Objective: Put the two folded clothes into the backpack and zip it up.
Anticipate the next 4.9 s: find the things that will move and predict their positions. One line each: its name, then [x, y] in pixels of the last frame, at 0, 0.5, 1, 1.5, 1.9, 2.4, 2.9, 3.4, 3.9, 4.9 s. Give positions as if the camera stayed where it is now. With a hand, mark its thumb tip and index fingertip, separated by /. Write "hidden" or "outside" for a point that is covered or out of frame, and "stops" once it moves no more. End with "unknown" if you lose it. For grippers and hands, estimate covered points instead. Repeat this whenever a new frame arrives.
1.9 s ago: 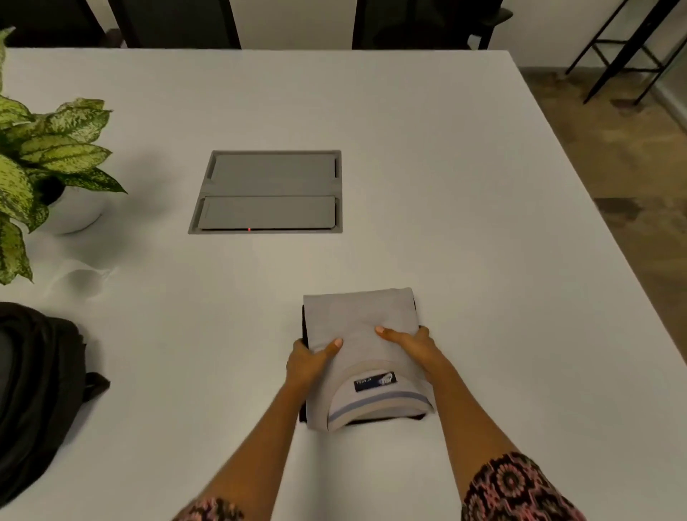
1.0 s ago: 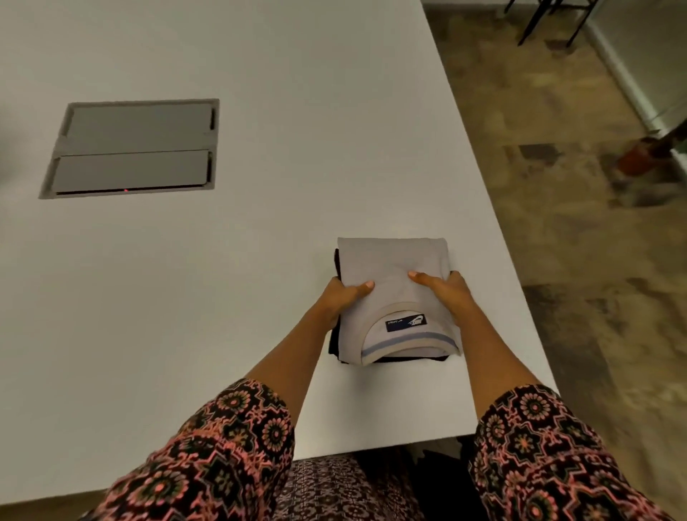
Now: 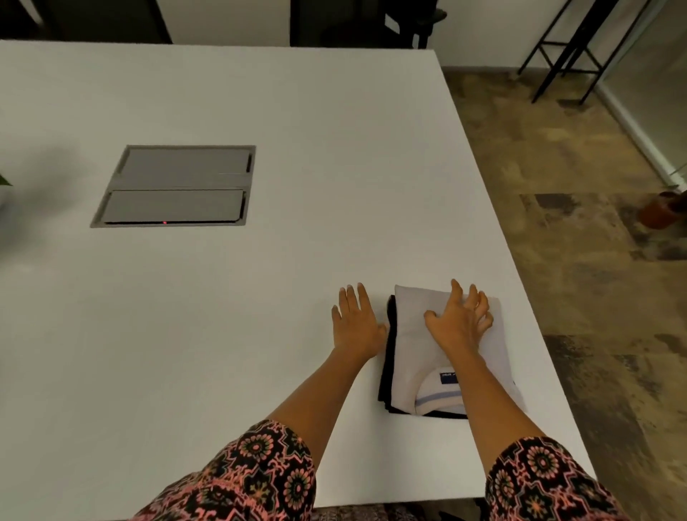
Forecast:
black backpack with yellow buckle: outside outside outside outside outside outside outside [122, 306] [208, 260] [217, 275]
left hand: [385, 320]/[356, 284] [218, 327]/[183, 298] outside outside outside outside outside outside [59, 239]/[65, 257] [251, 316]/[242, 299]
right hand: [430, 314]/[457, 282] [266, 316]/[284, 281] [10, 360]/[33, 324] outside outside outside outside [77, 257]/[86, 248] [235, 249]/[247, 239] [296, 295]/[292, 281]

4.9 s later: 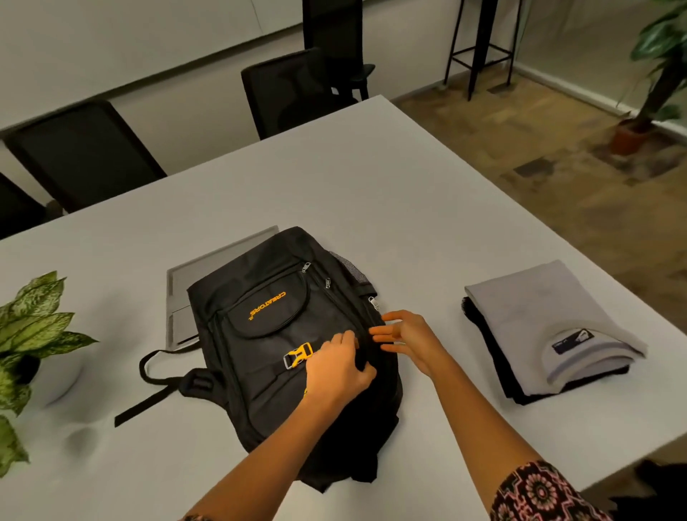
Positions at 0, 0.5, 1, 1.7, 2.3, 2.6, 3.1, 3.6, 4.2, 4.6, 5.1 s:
black backpack with yellow buckle: [295, 349] [313, 334] [312, 325] [304, 327] [305, 341] [302, 336] [299, 338] [302, 339] [307, 340] stops
left hand: [370, 362]/[354, 351] [356, 353]/[347, 338] [368, 357]/[356, 355] [370, 363]/[358, 360] [366, 346]/[357, 349] [370, 325]/[360, 329] [385, 387]/[374, 385] [385, 409]/[368, 415] [393, 407]/[379, 416] [395, 391]/[392, 403] [294, 467]/[293, 476]
right hand: [393, 329]/[383, 319] [368, 300]/[354, 297] [353, 271]/[346, 266] [354, 268]/[349, 270] [402, 321]/[391, 308] [437, 376]/[419, 359] [393, 401]/[390, 404] [399, 392]/[389, 395] [399, 388]/[395, 379] [395, 385]/[392, 378] [393, 356]/[394, 356]

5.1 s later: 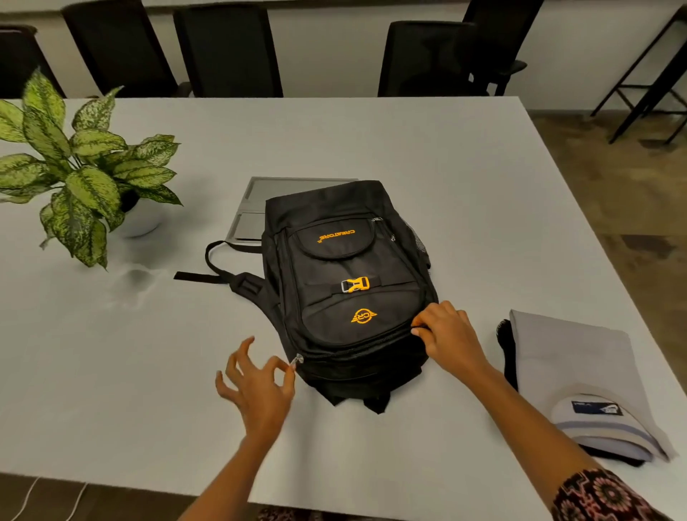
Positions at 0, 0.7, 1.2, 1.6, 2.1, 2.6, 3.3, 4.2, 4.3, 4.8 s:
left hand: [292, 372]/[289, 377] [280, 358]/[272, 362] [259, 299]/[251, 295] [257, 261]/[251, 256] [281, 289]/[281, 272] [445, 330]/[455, 322] [583, 360]/[529, 363] [577, 381]/[531, 353] [594, 410]/[551, 359] [541, 404]/[545, 381]
right hand: [416, 330]/[417, 330] [319, 381]/[322, 364] [312, 338]/[322, 340] [315, 341]/[324, 343] [317, 349]/[324, 344] [546, 366]/[549, 360] [613, 366]/[635, 374] [552, 349]/[569, 363] [543, 356]/[581, 359] [546, 373]/[587, 362]

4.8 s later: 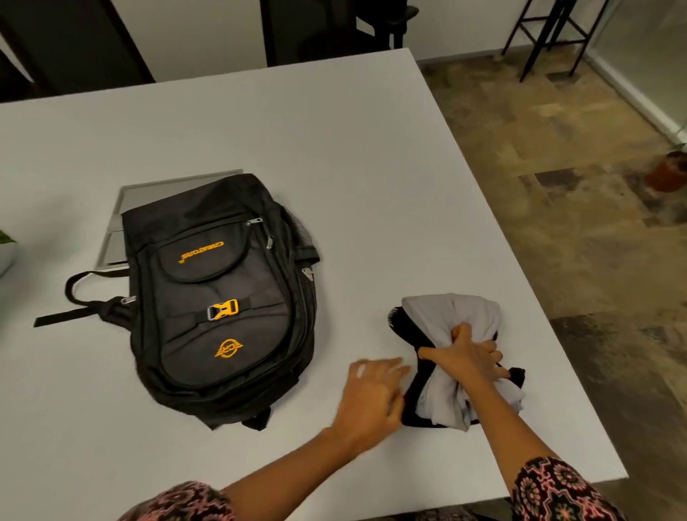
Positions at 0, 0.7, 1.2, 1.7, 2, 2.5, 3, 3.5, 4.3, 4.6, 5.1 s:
stack of folded grey and black clothes: [453, 360] [357, 388] [155, 367] [126, 311] [124, 240] [107, 234] [110, 224] [74, 260] hidden hidden hidden
black backpack with yellow buckle: [220, 299] [220, 297] [199, 304] [202, 282] [192, 253] [197, 260] [194, 260] [179, 288] [245, 290] [250, 289] [243, 291]
left hand: [399, 393]/[407, 366] [236, 367]/[229, 372] [82, 171]/[95, 183] [32, 73]/[48, 88] [8, 9]/[25, 32] [31, 38]/[49, 55] [57, 66]/[70, 77] [103, 206]/[110, 211] [69, 301]/[75, 296] [134, 275]/[136, 261] [125, 301]/[131, 289]
right hand: [416, 353]/[459, 330] [332, 375]/[380, 346] [198, 354]/[255, 305] [171, 322]/[220, 277] [165, 271]/[210, 234] [188, 244]/[216, 229] [171, 266]/[203, 230] [267, 250]/[286, 226] [187, 273]/[190, 242] [198, 263]/[203, 251] [160, 273]/[192, 260]

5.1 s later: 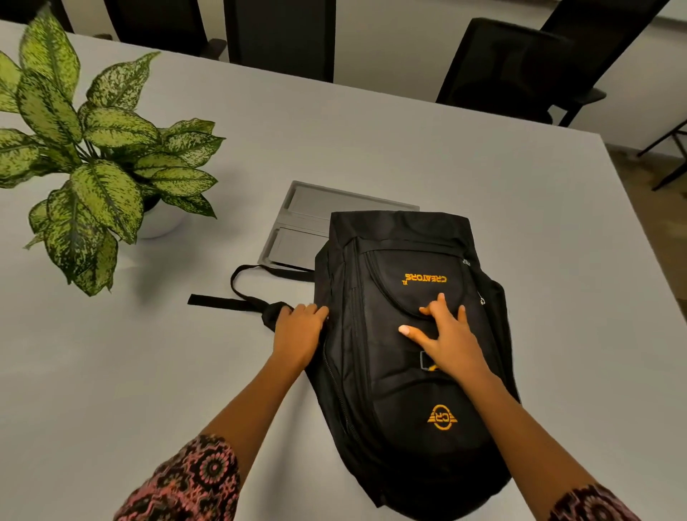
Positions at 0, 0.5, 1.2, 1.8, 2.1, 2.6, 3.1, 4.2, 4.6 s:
black backpack with yellow buckle: [413, 349] [412, 357] [383, 338] [386, 338] [395, 335] [389, 347] [392, 349] [389, 349] [395, 353]
left hand: [317, 327]/[323, 314] [318, 385]/[321, 370] [285, 308]/[287, 302] [282, 382]/[283, 384] [296, 419]/[297, 418] [309, 413]/[304, 417] [304, 395]/[304, 419] [396, 493]/[398, 472] [395, 481]/[397, 472]
right hand: [400, 330]/[417, 318] [386, 339]/[412, 302] [318, 330]/[318, 286] [312, 334]/[310, 293] [314, 339]/[310, 300] [310, 396]/[326, 418] [312, 410]/[319, 419] [435, 485]/[440, 499] [469, 482]/[479, 496]

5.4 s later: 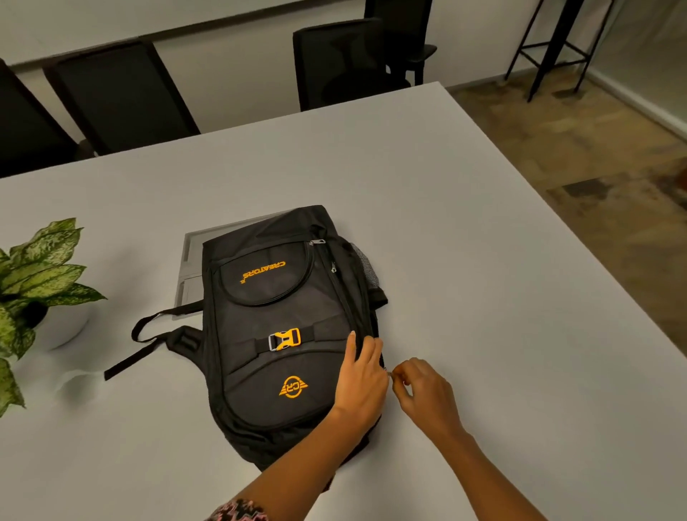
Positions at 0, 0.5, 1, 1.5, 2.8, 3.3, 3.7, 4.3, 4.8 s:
black backpack with yellow buckle: [290, 338] [291, 335] [292, 336] [290, 336] [163, 261] [166, 298] [164, 298] stops
left hand: [368, 388]/[362, 384] [372, 388]/[364, 389] [378, 393]/[365, 391] [245, 322]/[235, 323] [87, 249]/[93, 248] [101, 278]/[103, 286] [100, 293]/[81, 287] [179, 316]/[147, 281] [406, 428]/[379, 363]
right hand: [394, 381]/[397, 378] [379, 301]/[382, 301] [366, 256]/[367, 256] [330, 272]/[341, 282] [182, 205]/[180, 195] [187, 250]/[195, 242] [191, 258]/[217, 238] [208, 310]/[218, 270] [421, 403]/[453, 348]

